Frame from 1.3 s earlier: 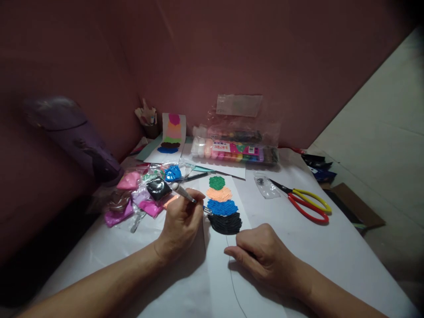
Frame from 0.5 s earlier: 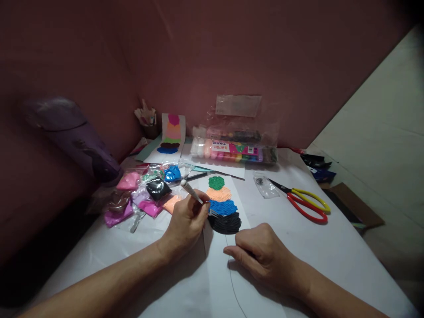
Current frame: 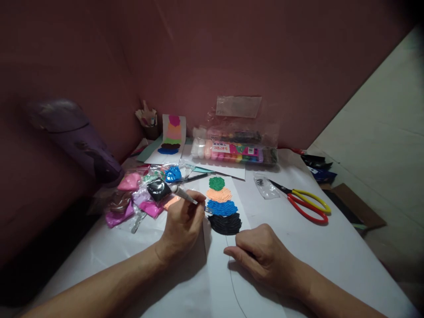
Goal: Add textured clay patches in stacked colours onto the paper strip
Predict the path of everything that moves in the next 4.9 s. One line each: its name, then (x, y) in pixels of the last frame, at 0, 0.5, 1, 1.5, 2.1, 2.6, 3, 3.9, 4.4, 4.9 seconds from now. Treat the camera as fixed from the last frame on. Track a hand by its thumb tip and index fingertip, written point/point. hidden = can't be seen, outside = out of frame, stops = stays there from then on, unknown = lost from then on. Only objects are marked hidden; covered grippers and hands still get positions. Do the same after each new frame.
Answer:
white-handled clay texturing needle tool: (190, 200) (198, 201) (204, 200) (197, 200) (200, 200) (204, 200) (195, 202) (201, 209) (194, 203) (199, 241)
left hand: (203, 204)/(205, 202) (213, 206)/(212, 206) (216, 206)/(216, 206) (212, 206)/(212, 205) (214, 206)/(213, 205) (216, 207)/(215, 207) (210, 208)/(209, 209) (213, 216)/(213, 218) (204, 212)/(205, 211) (217, 234)/(222, 235)
right hand: (229, 248)/(250, 264) (229, 248)/(250, 265) (229, 248)/(250, 265) (229, 248)/(249, 265) (229, 248)/(250, 264) (229, 248)/(252, 263) (230, 241)/(257, 255) (233, 231)/(257, 250) (236, 227)/(256, 250) (243, 239)/(236, 230)

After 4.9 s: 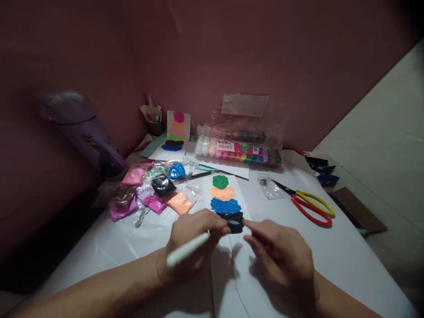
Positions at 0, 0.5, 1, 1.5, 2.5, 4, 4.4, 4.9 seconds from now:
white-handled clay texturing needle tool: (205, 237) (312, 259) (295, 223) (268, 225) (266, 214) (270, 215) (270, 212) (274, 209)
left hand: (223, 231)/(229, 232) (254, 304)/(236, 286) (255, 311)/(248, 265) (258, 313)/(242, 272) (256, 308)/(245, 267) (255, 301)/(246, 266) (255, 301)/(245, 267) (255, 300)/(244, 269)
right hand: (250, 237)/(243, 228) (250, 230)/(246, 227) (247, 217)/(247, 221) (230, 225)/(231, 230) (237, 220)/(238, 230) (239, 220)/(241, 229) (241, 220)/(244, 228) (246, 216)/(250, 224)

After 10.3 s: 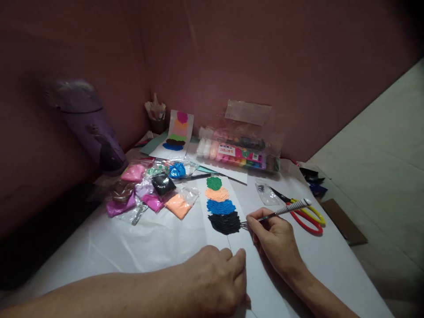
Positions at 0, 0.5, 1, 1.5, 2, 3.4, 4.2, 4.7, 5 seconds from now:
white-handled clay texturing needle tool: (276, 213) (276, 215) (281, 214) (277, 216) (274, 218) (274, 214) (292, 284) (228, 271) (205, 205)
left hand: (253, 302)/(241, 272) (253, 301)/(242, 271) (253, 303)/(241, 271) (253, 303)/(242, 271) (253, 301)/(242, 270) (254, 300)/(242, 271) (274, 317)/(265, 273) (238, 257)/(242, 266) (215, 213)/(217, 210)
right hand: (247, 215)/(250, 224) (247, 217)/(250, 226) (251, 215)/(253, 224) (246, 220)/(250, 229) (244, 221)/(246, 230) (248, 218)/(251, 227) (256, 256)/(248, 246) (246, 259)/(266, 225) (250, 218)/(242, 215)

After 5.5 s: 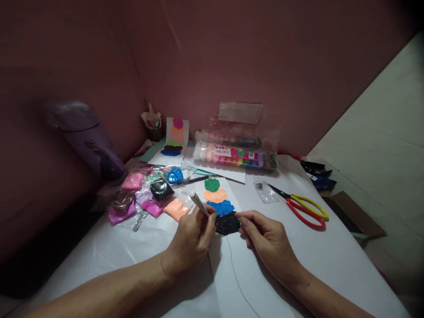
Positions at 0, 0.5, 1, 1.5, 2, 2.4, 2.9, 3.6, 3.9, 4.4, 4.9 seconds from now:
white-handled clay texturing needle tool: (205, 210) (204, 211) (201, 208) (199, 206) (199, 206) (196, 205) (195, 203) (201, 203) (200, 202) (195, 199) (193, 198)
left hand: (213, 217)/(215, 216) (211, 217)/(215, 215) (207, 216)/(212, 213) (203, 212)/(209, 209) (202, 211)/(208, 207) (200, 209)/(206, 204) (201, 208)/(206, 203) (205, 206)/(209, 203) (204, 204)/(209, 201) (200, 203)/(205, 197) (196, 202)/(201, 197)
right hand: (241, 219)/(235, 217) (240, 221)/(233, 218) (239, 221)/(232, 218) (239, 221)/(232, 219) (239, 223)/(232, 219) (239, 221)/(232, 220) (235, 225)/(241, 241) stops

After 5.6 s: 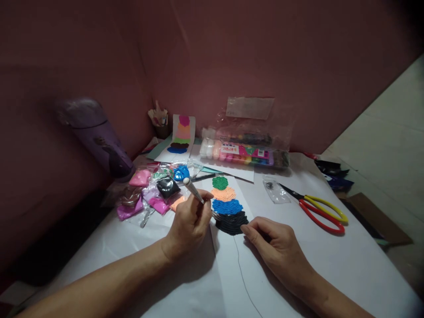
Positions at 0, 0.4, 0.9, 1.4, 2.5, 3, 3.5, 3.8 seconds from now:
white-handled clay texturing needle tool: (200, 198) (200, 196) (202, 197) (203, 197) (205, 199) (209, 202) (208, 198) (206, 196)
left hand: (207, 204)/(211, 198) (206, 202)/(210, 198) (206, 204)/(211, 199) (208, 203)/(213, 199) (213, 204)/(217, 201) (216, 209)/(221, 204) (215, 204)/(219, 199) (213, 202)/(217, 196)

